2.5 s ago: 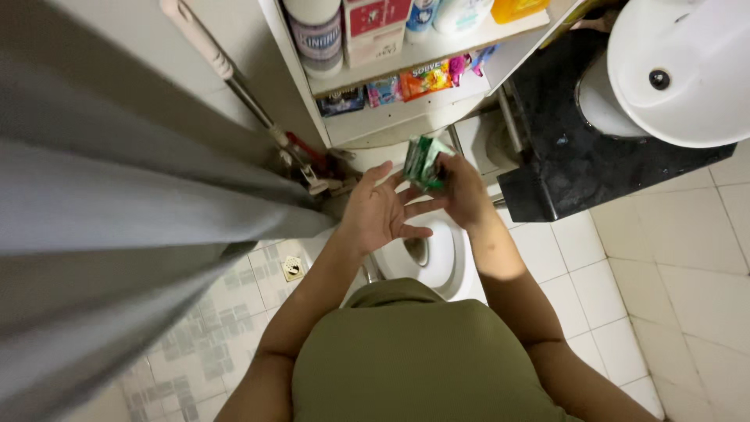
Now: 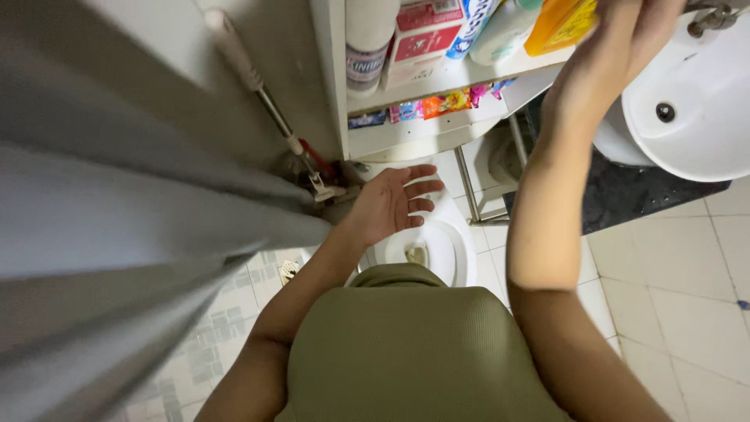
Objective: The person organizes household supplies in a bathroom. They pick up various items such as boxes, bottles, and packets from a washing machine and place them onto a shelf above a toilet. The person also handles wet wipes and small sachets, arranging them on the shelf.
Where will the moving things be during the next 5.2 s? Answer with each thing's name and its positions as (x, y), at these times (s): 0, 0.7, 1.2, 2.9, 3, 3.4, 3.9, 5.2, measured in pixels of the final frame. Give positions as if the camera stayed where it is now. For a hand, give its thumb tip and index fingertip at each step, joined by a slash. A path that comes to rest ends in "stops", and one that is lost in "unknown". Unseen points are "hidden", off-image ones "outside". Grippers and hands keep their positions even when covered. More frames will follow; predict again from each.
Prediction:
left hand: (406, 173)/(432, 172) (337, 333)/(361, 310) outside outside outside outside outside outside
right hand: outside (361, 330)/(353, 331) outside unknown

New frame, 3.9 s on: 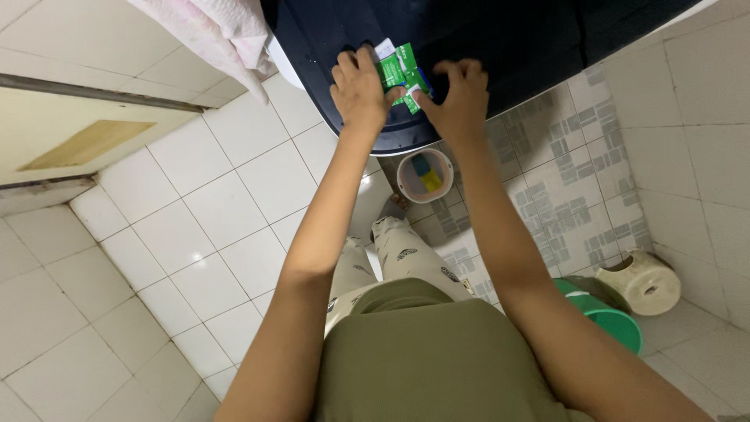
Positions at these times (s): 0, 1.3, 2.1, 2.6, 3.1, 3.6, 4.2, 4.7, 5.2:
bunch of green, white and blue sachets: (401, 76) (381, 125) (438, 303) outside outside outside outside outside outside
left hand: (400, 94)/(367, 51) (384, 140)/(375, 119) (428, 292)/(441, 277) outside outside outside outside outside outside
right hand: (419, 96)/(438, 72) (411, 106)/(411, 96) (451, 323)/(463, 322) outside outside outside outside outside outside

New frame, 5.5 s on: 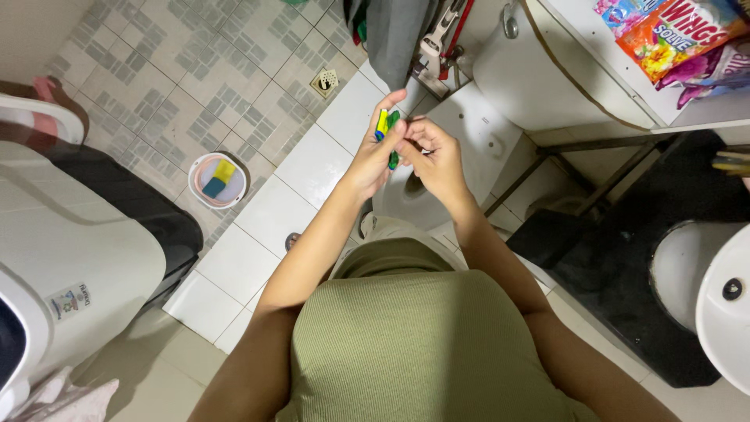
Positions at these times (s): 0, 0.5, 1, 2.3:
bunch of green, white and blue sachets: (388, 134) (403, 149) (435, 140) (509, 132)
left hand: (397, 118)/(401, 92) (396, 107)/(414, 122) (446, 150)/(436, 130) (508, 170)/(515, 113)
right hand: (396, 145)/(401, 129) (399, 177)/(403, 123) (421, 170)/(431, 120) (517, 138)/(528, 122)

